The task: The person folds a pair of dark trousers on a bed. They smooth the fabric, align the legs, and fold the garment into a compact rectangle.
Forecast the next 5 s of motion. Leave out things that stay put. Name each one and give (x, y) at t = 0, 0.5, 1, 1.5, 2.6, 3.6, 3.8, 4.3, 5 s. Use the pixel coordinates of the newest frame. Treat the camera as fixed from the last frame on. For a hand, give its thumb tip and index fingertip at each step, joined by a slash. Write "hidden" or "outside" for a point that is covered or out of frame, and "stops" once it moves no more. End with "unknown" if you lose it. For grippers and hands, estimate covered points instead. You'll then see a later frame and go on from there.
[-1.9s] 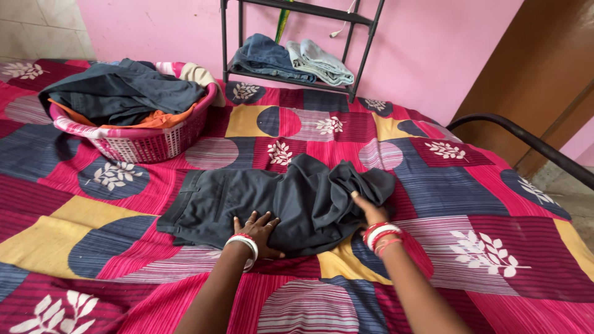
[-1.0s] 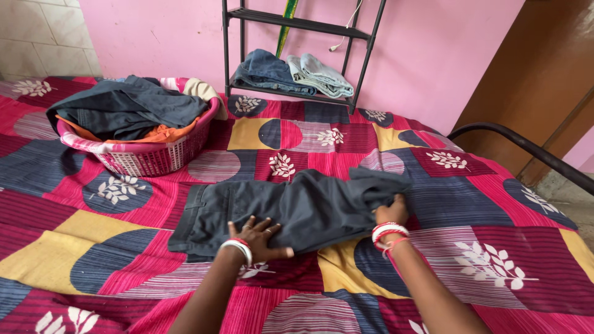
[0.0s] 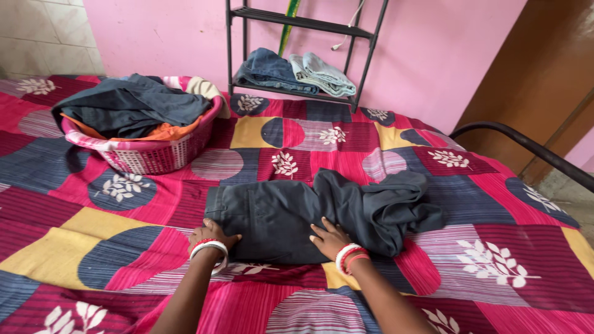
dark grey trousers: (314, 215) (314, 212) (318, 211) (312, 218) (319, 209) (299, 219) (293, 219) (296, 224) (296, 224)
left hand: (240, 236)/(202, 220) (233, 219)/(214, 231) (224, 217)/(207, 224) (226, 231)/(212, 231) (226, 212)/(223, 214) (221, 214)/(213, 203) (280, 226)/(269, 207) (291, 240)/(277, 220) (292, 241)/(278, 222)
right hand: (309, 238)/(311, 223) (325, 257)/(312, 230) (330, 245)/(315, 228) (354, 220)/(339, 211) (313, 258)/(313, 222) (282, 250)/(284, 236) (328, 213)/(326, 206) (383, 211)/(397, 194) (366, 225)/(410, 233)

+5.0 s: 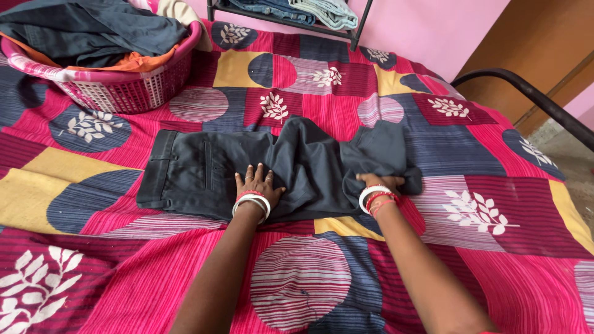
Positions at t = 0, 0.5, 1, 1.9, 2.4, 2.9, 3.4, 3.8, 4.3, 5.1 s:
left hand: (283, 189)/(270, 170) (285, 191)/(270, 171) (286, 208)/(271, 181) (265, 201)/(273, 191) (270, 184)/(266, 161) (270, 177)/(261, 157) (271, 176)/(262, 158) (270, 177)/(261, 158) (272, 178)/(263, 160) (218, 171)/(190, 148)
right hand: (359, 177)/(403, 185) (409, 159)/(434, 137) (333, 180)/(324, 159) (355, 204)/(324, 197) (341, 157)/(329, 151) (346, 154)/(338, 142) (334, 161)/(332, 144) (336, 156)/(341, 149) (344, 163)/(348, 140) (275, 186)/(281, 164)

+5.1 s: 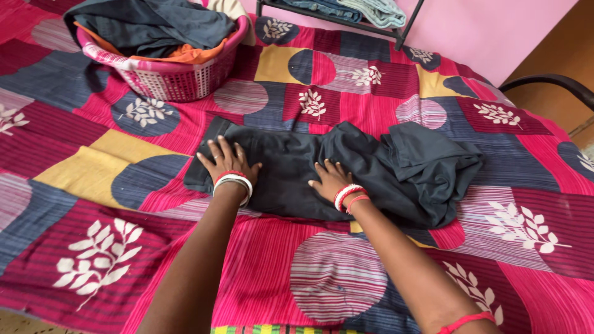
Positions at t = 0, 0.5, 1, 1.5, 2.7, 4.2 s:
dark grey trousers: (334, 174) (339, 175) (349, 177) (372, 176) (390, 180) (308, 163)
left hand: (259, 165)/(234, 141) (249, 166)/(200, 148) (246, 156)/(225, 159) (320, 136)/(304, 141) (342, 171)/(325, 177) (260, 148)/(251, 131)
right hand: (310, 184)/(317, 163) (300, 192)/(311, 169) (299, 195)/(311, 172) (329, 137)/(315, 153) (400, 187)/(420, 173) (318, 174)/(320, 166)

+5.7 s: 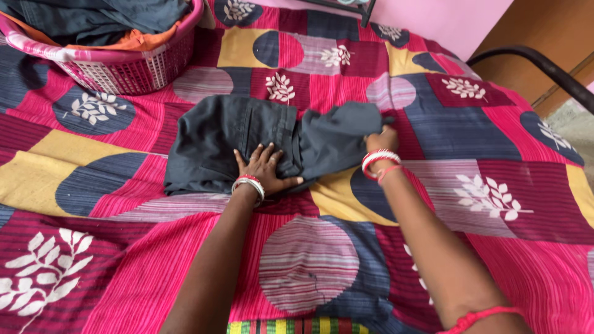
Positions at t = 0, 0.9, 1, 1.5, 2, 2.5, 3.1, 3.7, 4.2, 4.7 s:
dark grey trousers: (274, 144) (265, 143) (265, 143) (270, 147) (280, 143) (283, 148) (293, 148) (294, 153) (299, 153) (301, 154)
left hand: (301, 185)/(278, 152) (310, 159)/(283, 152) (300, 151)/(282, 154) (302, 154)/(284, 157) (314, 169)/(287, 154) (329, 171)/(312, 137) (332, 197)/(317, 162) (322, 204)/(310, 164) (309, 196)/(308, 167) (295, 189)/(296, 177)
right hand: (371, 138)/(370, 134) (304, 134)/(300, 123) (308, 142)/(312, 127) (365, 123)/(367, 131) (387, 170)/(403, 134) (411, 148)/(413, 146) (363, 151)/(364, 146) (360, 155)/(369, 160) (413, 170)/(425, 147) (348, 190)/(338, 182)

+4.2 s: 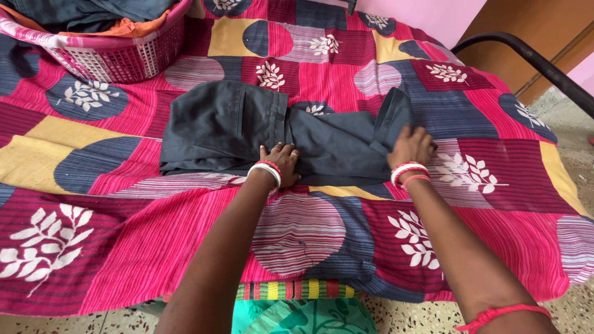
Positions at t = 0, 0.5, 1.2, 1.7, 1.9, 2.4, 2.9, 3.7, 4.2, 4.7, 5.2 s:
dark grey trousers: (288, 137) (290, 137) (294, 137) (295, 139) (296, 138) (270, 127) (266, 134) (258, 130) stops
left hand: (298, 177)/(296, 151) (284, 171)/(285, 160) (245, 146)/(242, 131) (193, 122)/(161, 119) (194, 121)/(172, 129) (146, 91)/(131, 92) (234, 135)/(219, 117) (299, 162)/(294, 155) (299, 167)/(302, 158) stops
right hand: (395, 153)/(406, 131) (334, 170)/(325, 163) (304, 158)/(301, 152) (272, 145)/(293, 139) (270, 147)/(291, 146) (247, 122)/(260, 119) (267, 148)/(275, 143) (373, 143)/(370, 134) (378, 149)/(379, 140) (368, 166)/(369, 140) (391, 165)/(386, 140)

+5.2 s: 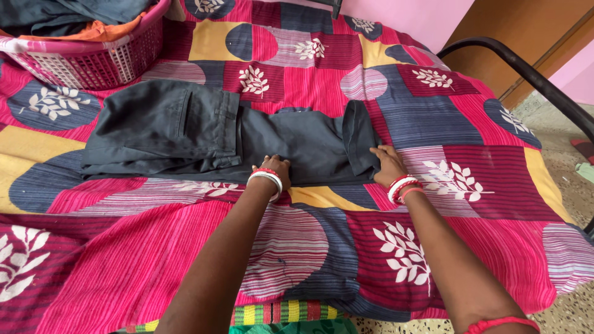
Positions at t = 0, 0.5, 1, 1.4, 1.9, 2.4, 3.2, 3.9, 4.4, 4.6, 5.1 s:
left hand: (284, 180)/(288, 165) (336, 182)/(335, 159) (343, 182)/(340, 160) (327, 187)/(333, 163) (297, 171)/(304, 163) (307, 183)/(305, 172) (316, 187)/(312, 160) (320, 184)/(310, 158) (341, 192)/(340, 171) (340, 192)/(341, 172) (307, 189)/(304, 168)
right hand: (379, 175)/(374, 149) (419, 139)/(418, 136) (403, 152)/(410, 143) (365, 160)/(360, 138) (402, 143)/(403, 150) (394, 159)/(408, 144) (392, 150)/(397, 151) (396, 152)/(408, 145) (399, 145)/(408, 140) (393, 154)/(405, 145) (402, 169)/(443, 170)

